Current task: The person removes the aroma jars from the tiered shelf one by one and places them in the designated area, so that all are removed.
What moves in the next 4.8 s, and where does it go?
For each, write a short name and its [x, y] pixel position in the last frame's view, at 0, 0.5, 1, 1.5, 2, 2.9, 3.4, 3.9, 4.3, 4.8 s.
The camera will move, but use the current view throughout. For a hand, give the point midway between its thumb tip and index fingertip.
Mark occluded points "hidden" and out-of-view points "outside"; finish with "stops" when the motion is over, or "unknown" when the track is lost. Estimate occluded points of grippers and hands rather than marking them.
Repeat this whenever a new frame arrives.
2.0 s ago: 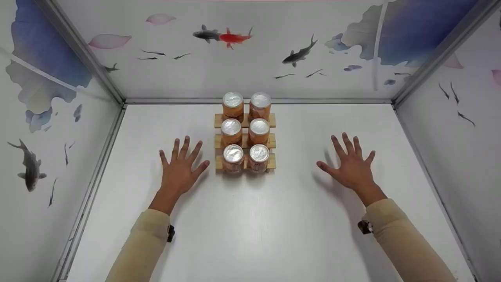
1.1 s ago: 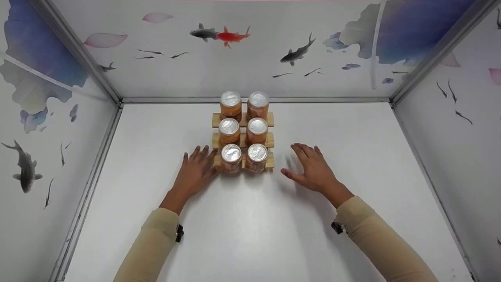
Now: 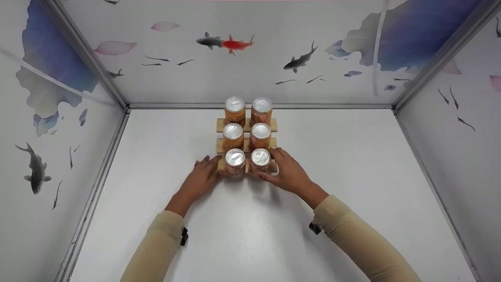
orange aroma jar with silver lid: [260, 161] [261, 161] [260, 162] [260, 161] [260, 161] [276, 161] [294, 157] stops
right hand: [264, 164] [263, 161] [263, 161] [263, 160] [263, 159] [280, 159] [297, 155] [300, 151] stops

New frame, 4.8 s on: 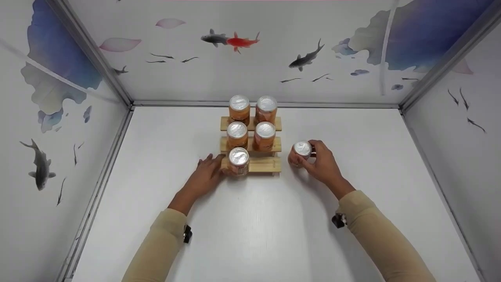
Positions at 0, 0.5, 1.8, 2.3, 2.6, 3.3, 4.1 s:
right hand: [304, 151] [305, 151] [296, 147] [283, 152] [274, 156] [253, 162] [244, 160]

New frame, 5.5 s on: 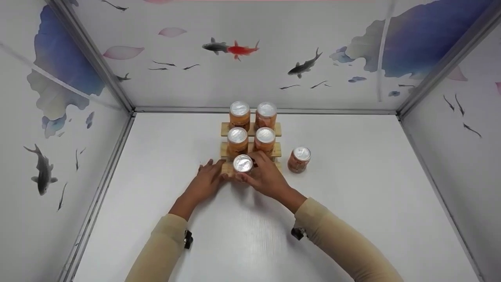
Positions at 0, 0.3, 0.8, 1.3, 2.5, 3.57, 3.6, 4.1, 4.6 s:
orange aroma jar with silver lid: [243, 168] [249, 169] [264, 171] [283, 172] [319, 170] [318, 160] stops
right hand: [246, 166] [252, 168] [266, 170] [287, 170] [323, 167] [324, 157] stops

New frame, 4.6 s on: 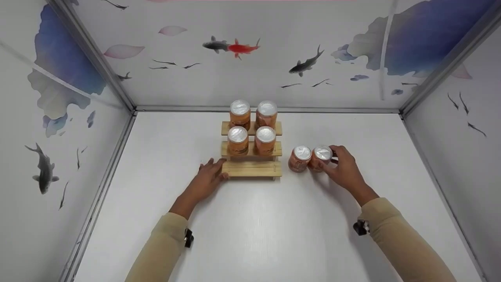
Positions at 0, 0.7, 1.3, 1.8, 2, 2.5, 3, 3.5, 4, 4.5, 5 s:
orange aroma jar with silver lid: [265, 140] [265, 140] [265, 140] [265, 139] [266, 139] [265, 140] [265, 140] [269, 142] [287, 142] [311, 140] [336, 139]
right hand: [325, 156] [312, 144] [285, 141] [270, 141] [269, 140] [268, 137] [268, 138] [272, 140] [290, 139] [315, 136] [342, 136]

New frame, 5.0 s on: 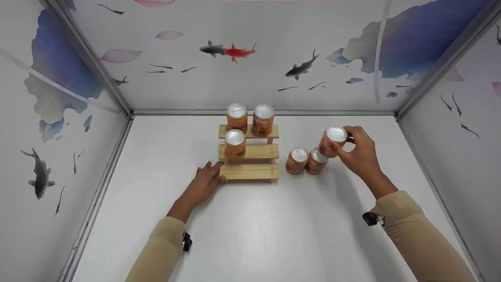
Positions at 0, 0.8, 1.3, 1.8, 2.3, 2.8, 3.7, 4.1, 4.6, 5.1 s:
orange aroma jar with silver lid: [333, 141] [347, 149] [341, 157] [337, 160] stops
right hand: [338, 138] [352, 144] [346, 153] [343, 156] [342, 157] [343, 157] [330, 142] [304, 141] [269, 144] [251, 144]

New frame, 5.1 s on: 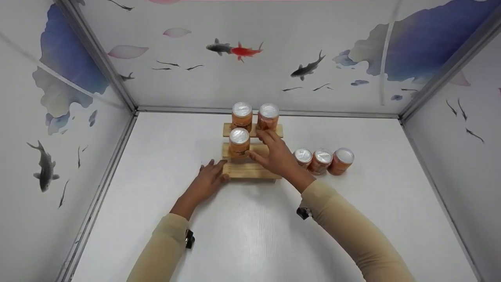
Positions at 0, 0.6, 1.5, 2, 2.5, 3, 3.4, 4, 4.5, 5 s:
orange aroma jar with silver lid: [239, 142] [239, 142] [241, 143] [253, 146] [276, 155] [294, 167] [301, 174] [303, 178] stops
right hand: [255, 143] [245, 141] [245, 141] [257, 144] [280, 153] [299, 165] [307, 173] [308, 178] stops

